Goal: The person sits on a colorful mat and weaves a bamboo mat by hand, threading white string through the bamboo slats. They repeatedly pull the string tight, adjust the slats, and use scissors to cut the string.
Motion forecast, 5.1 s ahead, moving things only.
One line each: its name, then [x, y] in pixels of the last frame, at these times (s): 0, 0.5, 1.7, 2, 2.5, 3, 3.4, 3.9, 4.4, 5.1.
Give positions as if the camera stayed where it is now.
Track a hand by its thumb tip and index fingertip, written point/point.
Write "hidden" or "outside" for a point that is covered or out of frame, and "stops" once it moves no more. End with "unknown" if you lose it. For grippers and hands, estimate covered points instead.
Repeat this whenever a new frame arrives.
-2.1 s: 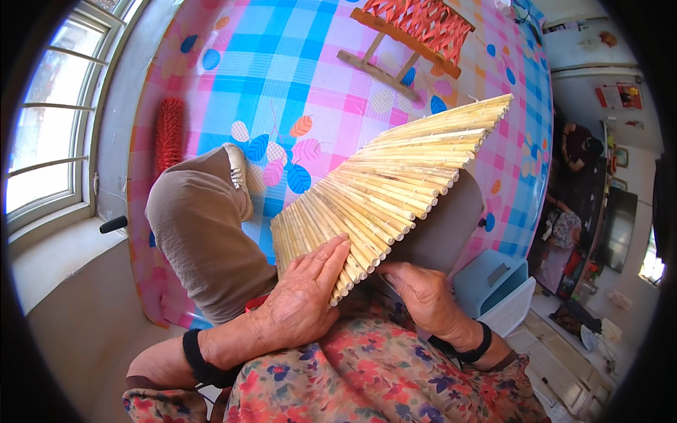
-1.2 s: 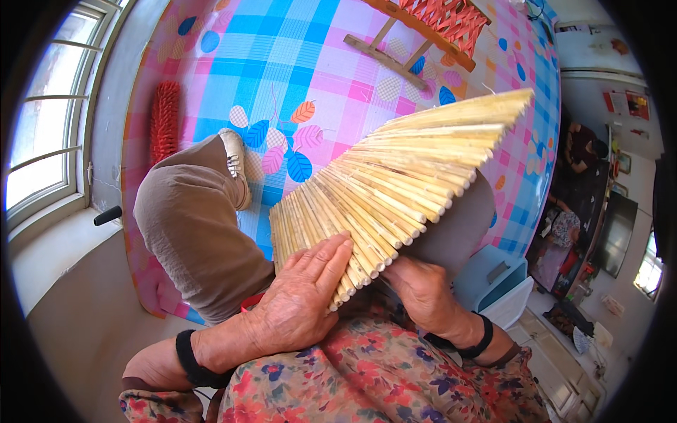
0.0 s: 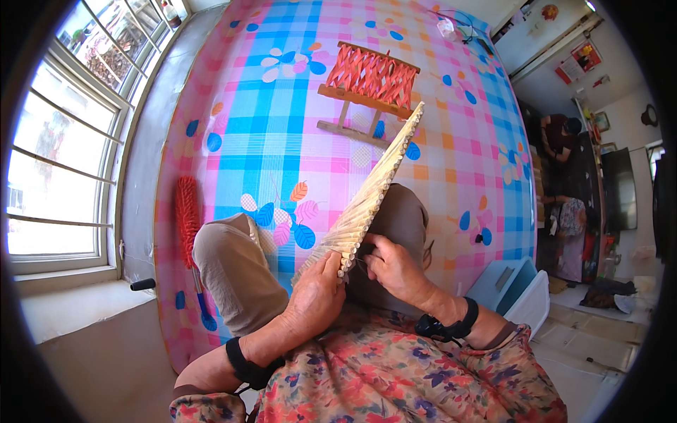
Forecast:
bamboo slat mat: [362, 209] [361, 206] [362, 224] [321, 231] [269, 271] [253, 287] [240, 281] [247, 278] [242, 275] [241, 276]
long metal needle: [360, 260] hidden [326, 224] hidden hidden hidden hidden [226, 216] hidden hidden
white string: hidden hidden hidden hidden hidden hidden hidden [225, 246] [241, 249] hidden
left hand: [341, 282]/[339, 258] [337, 281]/[338, 259] [305, 253]/[315, 239] [245, 237]/[251, 229] [231, 273]/[235, 264] [230, 298]/[236, 284] [230, 301]/[233, 287] [228, 294]/[230, 283] [228, 289]/[227, 281] [228, 289]/[230, 275]
right hand: [367, 256]/[359, 237] [360, 252]/[354, 242] [383, 214]/[371, 197] [341, 225]/[341, 213] [296, 290]/[302, 276] [238, 265]/[249, 276] [235, 261]/[246, 273] [232, 183]/[231, 201] [214, 204]/[219, 209] [253, 266]/[254, 264]

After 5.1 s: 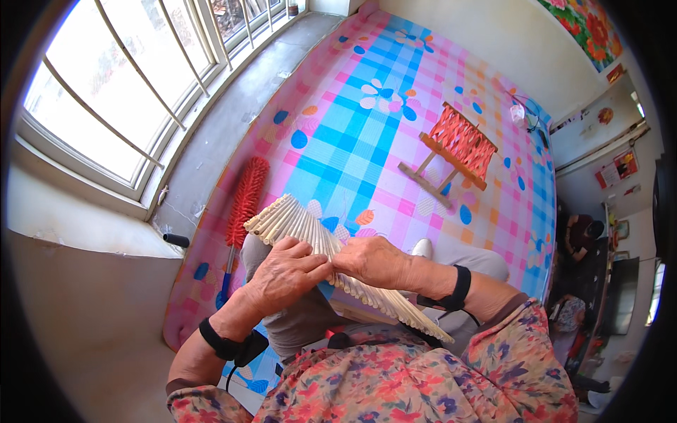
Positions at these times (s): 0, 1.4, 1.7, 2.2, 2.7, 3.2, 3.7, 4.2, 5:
bamboo slat mat: [338, 273] [328, 249] [323, 239] [322, 239] [317, 236] [317, 234] [384, 249] [388, 251] [369, 258]
white string: hidden [324, 246] [318, 257] [321, 256] [323, 262] [314, 254] hidden hidden hidden
left hand: [317, 281]/[327, 268] [286, 257]/[296, 245] [289, 262]/[299, 250] [291, 267]/[299, 256] [281, 264]/[285, 246] [283, 256]/[290, 242] [359, 218]/[366, 206] [387, 220]/[389, 214] [363, 230]/[360, 216]
right hand: [344, 267]/[346, 265] [341, 237]/[329, 229] [335, 268]/[323, 258] [342, 257]/[333, 249] [334, 259]/[326, 245] [335, 263]/[330, 255] [401, 259]/[391, 221] [403, 233]/[408, 213] [375, 235]/[378, 223]

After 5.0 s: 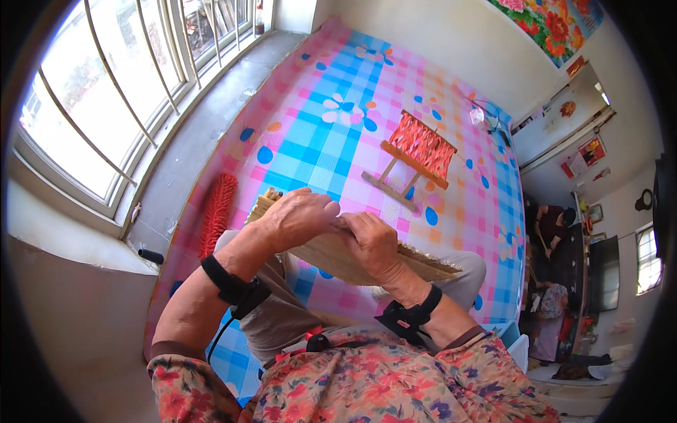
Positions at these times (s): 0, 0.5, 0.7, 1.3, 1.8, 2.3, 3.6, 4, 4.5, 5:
bamboo slat mat: [338, 256] [330, 257] [332, 253] [326, 247] [346, 225] [385, 194] [383, 226] [345, 268] [322, 267] [314, 271]
left hand: [330, 229]/[326, 216] [284, 174]/[282, 165] [285, 165]/[285, 170] [287, 151]/[285, 148] [297, 245]/[296, 237] [274, 247]/[272, 241] [289, 251]/[287, 242] [284, 255]/[275, 223] [276, 267]/[282, 248] [253, 279]/[260, 263]
right hand: [341, 233]/[343, 221] [338, 238]/[339, 217] [340, 239]/[341, 221] [341, 229]/[339, 202] [382, 211]/[384, 208] [456, 195]/[452, 185] [430, 232]/[426, 230] [377, 272]/[374, 260] [361, 303]/[350, 285] [303, 277]/[302, 272]

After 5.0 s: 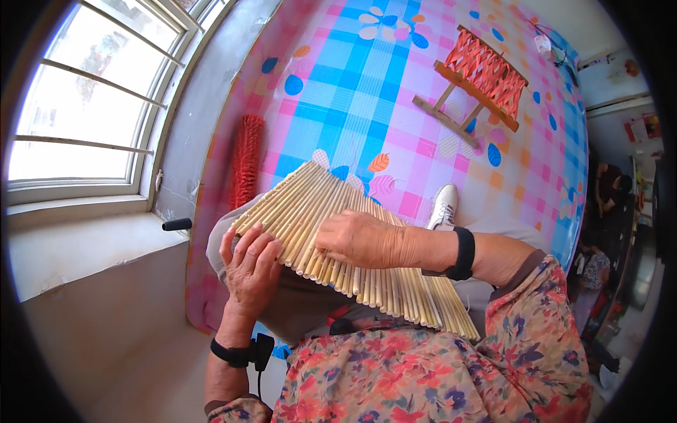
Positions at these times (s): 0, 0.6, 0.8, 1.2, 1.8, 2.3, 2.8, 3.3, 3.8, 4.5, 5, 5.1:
bamboo slat mat: [344, 245] [343, 245] [341, 242] [341, 241] [343, 240] [348, 242] [341, 240] [341, 236] [332, 233] [327, 233] stops
long metal needle: hidden hidden hidden hidden hidden hidden hidden hidden [313, 256] [315, 257] [326, 236] [329, 231]
white string: hidden hidden hidden hidden [354, 241] [364, 217] [340, 220] [332, 246] hidden hidden hidden hidden
left hand: [273, 257]/[277, 243] [279, 249]/[282, 230] [280, 250]/[283, 234] [289, 261]/[293, 250] [294, 264]/[296, 252] [295, 255]/[296, 243] [288, 257]/[291, 245] [289, 257]/[291, 246] stops
right hand: [330, 252]/[329, 247] [328, 248]/[331, 243] [325, 249]/[328, 244] [330, 250]/[323, 247] [392, 226]/[390, 223] [411, 186]/[413, 182] [352, 150]/[339, 156] [333, 238]/[322, 235] [336, 256]/[319, 255] [339, 256]/[321, 256] [339, 246]/[335, 247] [337, 245]/[336, 245]

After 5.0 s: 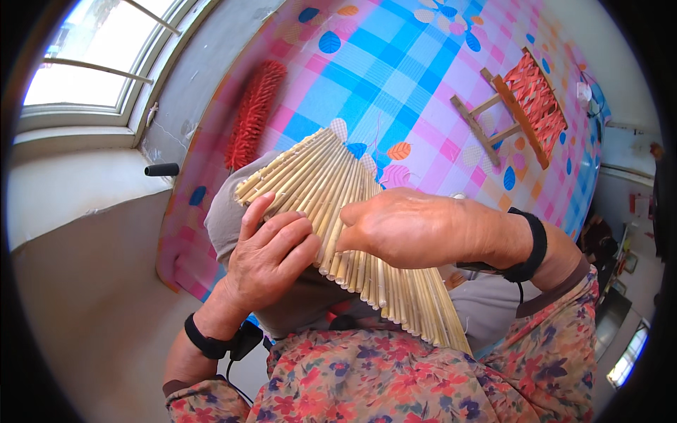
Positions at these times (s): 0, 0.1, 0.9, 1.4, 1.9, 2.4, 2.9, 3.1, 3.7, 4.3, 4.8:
bamboo slat mat: [351, 227] [349, 228] [375, 244] [381, 213] [370, 204] [367, 198] [367, 199] [368, 199] [366, 198] [364, 198] [374, 197]
long metal needle: [354, 232] [358, 227] [390, 192] [445, 171] [432, 168] [433, 172] [434, 173] [433, 172] [428, 171] [426, 171] hidden
left hand: [305, 251]/[313, 240] [307, 250]/[314, 238] [345, 189]/[356, 157] [421, 142]/[403, 117] [430, 138]/[394, 126] [431, 140]/[396, 126] [432, 139]/[398, 124] [432, 138]/[397, 124] [432, 133]/[397, 126] [430, 132]/[397, 127] [439, 131]/[407, 120]
right hand: [368, 248]/[360, 247] [366, 247]/[362, 245] [418, 187]/[400, 184] [461, 170]/[447, 165] [462, 169]/[442, 166] [461, 170]/[438, 169] [460, 172]/[436, 168] [459, 172]/[435, 168] [454, 173]/[431, 170] [444, 173]/[429, 170] [441, 172]/[446, 167]

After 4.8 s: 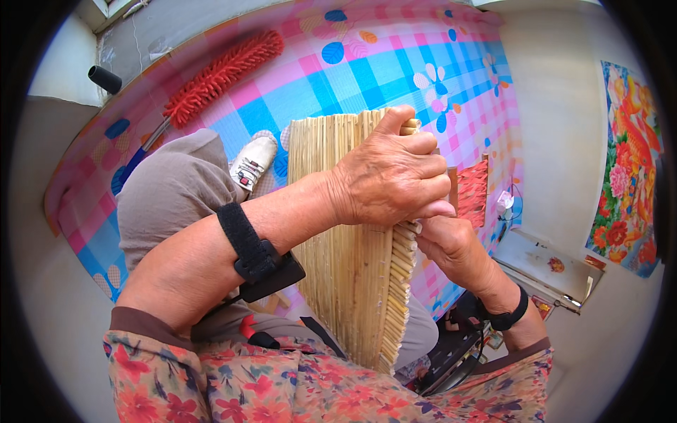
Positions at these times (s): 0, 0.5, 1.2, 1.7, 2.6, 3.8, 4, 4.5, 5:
bamboo slat mat: [354, 241] [363, 240] [370, 241] [378, 248] [388, 261] [400, 255] [405, 234] [405, 229] [387, 219]
long metal needle: hidden hidden hidden hidden hidden hidden [481, 193] [482, 165] hidden
white string: hidden hidden hidden hidden hidden [428, 224] [444, 209] [457, 223] [401, 231]
left hand: [444, 213]/[423, 191] [425, 183]/[455, 171] [417, 199]/[428, 195] [414, 205]/[418, 200] [403, 233]/[415, 230] [402, 224]/[409, 201] [395, 246]/[393, 215] [417, 256]/[369, 232] [406, 260]/[348, 242]
right hand: [413, 239]/[420, 238] [427, 234]/[432, 232] [430, 226]/[431, 216] [410, 233]/[407, 225] [403, 228]/[395, 215] [468, 224]/[454, 224] [479, 210]/[465, 205] [482, 187]/[469, 182] [411, 209]/[407, 205]

